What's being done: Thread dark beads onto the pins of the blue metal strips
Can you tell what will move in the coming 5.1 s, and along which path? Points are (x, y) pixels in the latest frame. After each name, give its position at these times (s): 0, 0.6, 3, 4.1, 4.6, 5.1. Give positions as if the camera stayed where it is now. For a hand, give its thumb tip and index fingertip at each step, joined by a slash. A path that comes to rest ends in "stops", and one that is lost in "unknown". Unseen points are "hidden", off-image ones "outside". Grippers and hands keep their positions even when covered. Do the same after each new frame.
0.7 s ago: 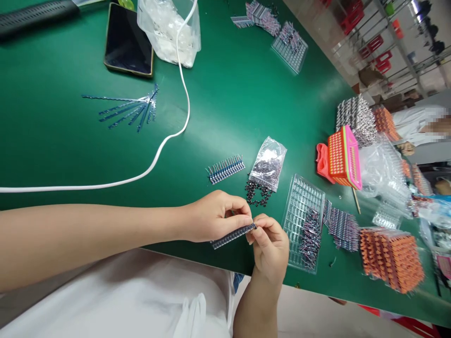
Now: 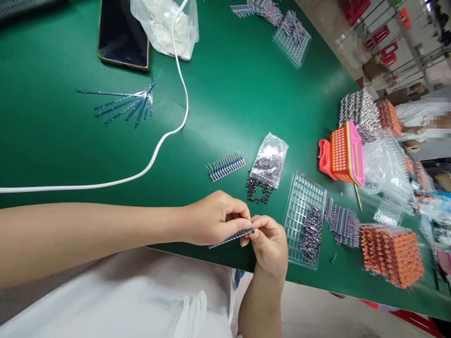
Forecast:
blue metal pin strip: (231, 238) (231, 238) (232, 234) (234, 233) (236, 228) (235, 222)
thin metal pin with bead: hidden hidden hidden (252, 224) (280, 225) (321, 217)
left hand: (251, 225)/(244, 238) (251, 225)/(244, 239) (253, 222)/(240, 231) (253, 226)/(243, 233) (255, 221)/(244, 224) (256, 214)/(244, 215)
right hand: (252, 230)/(252, 230) (251, 230)/(251, 229) (254, 227)/(249, 221) (253, 228)/(254, 228) (294, 236)/(291, 235) (326, 221)/(323, 220)

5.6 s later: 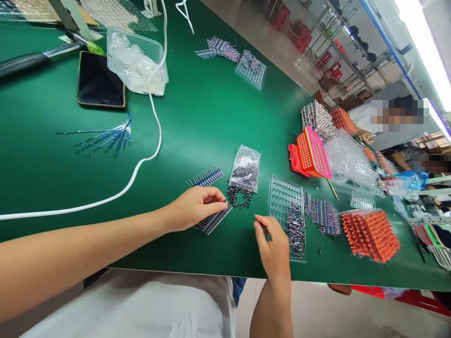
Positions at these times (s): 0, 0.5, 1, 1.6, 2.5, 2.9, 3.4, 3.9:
blue metal pin strip: (214, 220) (215, 220) (215, 219) (214, 220) (225, 230) stops
small dark bead: hidden hidden hidden (244, 209) (246, 219) (243, 217) stops
left hand: (231, 206)/(225, 209) (231, 206)/(225, 210) (231, 206)/(224, 210) (232, 205)/(225, 210) (233, 222)/(228, 225) (233, 225)/(230, 227) stops
right hand: (261, 224)/(255, 218) (254, 215)/(248, 206) (253, 216)/(247, 206) (248, 215)/(244, 210) (248, 221)/(246, 224) (243, 224)/(243, 220) stops

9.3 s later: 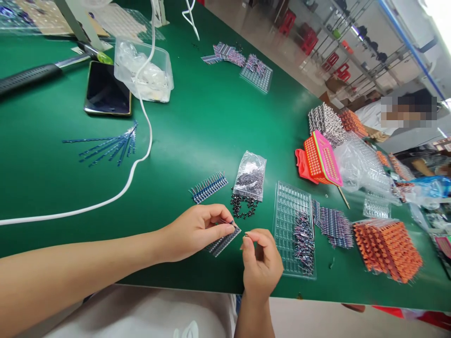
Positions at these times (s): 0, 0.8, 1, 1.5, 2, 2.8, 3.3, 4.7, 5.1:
blue metal pin strip: (224, 242) (225, 245) (225, 245) (222, 250) (218, 254) (215, 258) (212, 260) (209, 264) (209, 263)
left hand: (237, 228)/(233, 231) (237, 234)/(232, 236) (237, 234)/(233, 237) (237, 236)/(233, 239) (237, 235)/(231, 240) (235, 238)/(230, 241) (233, 240)/(227, 245) (231, 244)/(222, 250) (231, 244)/(223, 250)
right hand: (247, 239)/(245, 238) (244, 241)/(242, 239) (243, 241)/(242, 239) (243, 240)/(242, 239) (243, 237)/(242, 238) (241, 241)/(239, 243) (238, 243)/(237, 245) (233, 248)/(234, 246) (233, 246)/(233, 245)

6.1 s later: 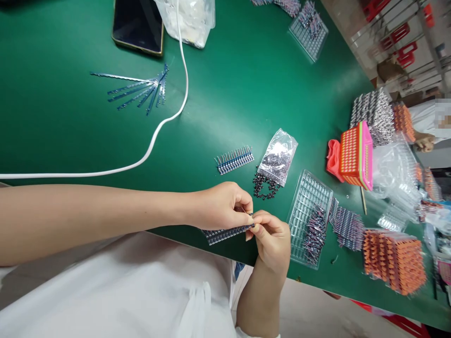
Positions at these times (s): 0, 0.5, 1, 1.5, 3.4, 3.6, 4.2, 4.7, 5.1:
blue metal pin strip: (228, 233) (233, 227) (242, 221) (244, 230) hidden hidden (236, 190) (238, 200) (241, 200)
pile of loose dark beads: (265, 186) (265, 186) (265, 186) (265, 186) (265, 186) (265, 186) (266, 180) (267, 198) (267, 198)
left hand: (253, 224)/(243, 226) (258, 217)/(249, 219) (258, 218)/(257, 214) (263, 224)/(249, 231) unknown
right hand: (252, 223)/(252, 223) (259, 218)/(256, 217) (263, 217)/(261, 215) (262, 221)/(256, 218) (266, 213)/(267, 193) (272, 216)/(269, 196) (250, 194)/(248, 177) (274, 220)/(275, 202) (273, 221)/(272, 213)

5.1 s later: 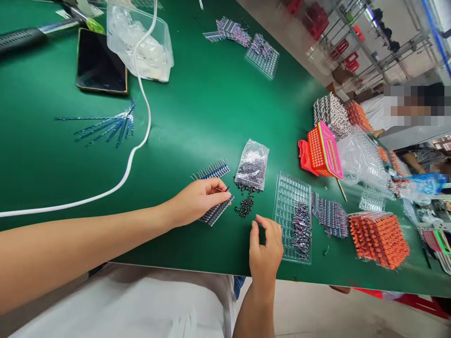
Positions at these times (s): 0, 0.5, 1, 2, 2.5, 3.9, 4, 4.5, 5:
blue metal pin strip: (218, 210) (219, 211) (218, 210) (218, 215) (231, 225) (235, 222) (235, 222) (235, 222) (229, 225)
left hand: (237, 195)/(226, 199) (236, 197)/(228, 201) (236, 197)/(227, 201) (236, 200)/(228, 204) (240, 220)/(238, 221) (241, 221)/(239, 222) (241, 220)/(240, 221) (241, 220)/(239, 222) (241, 217)/(236, 219)
right hand: (257, 225)/(255, 217) (250, 224)/(246, 216) (251, 225)/(247, 218) (248, 220)/(244, 219) (249, 218)/(246, 221) (247, 219)/(248, 214) (247, 220)/(247, 214) (246, 219)/(246, 215) (248, 222)/(247, 221)

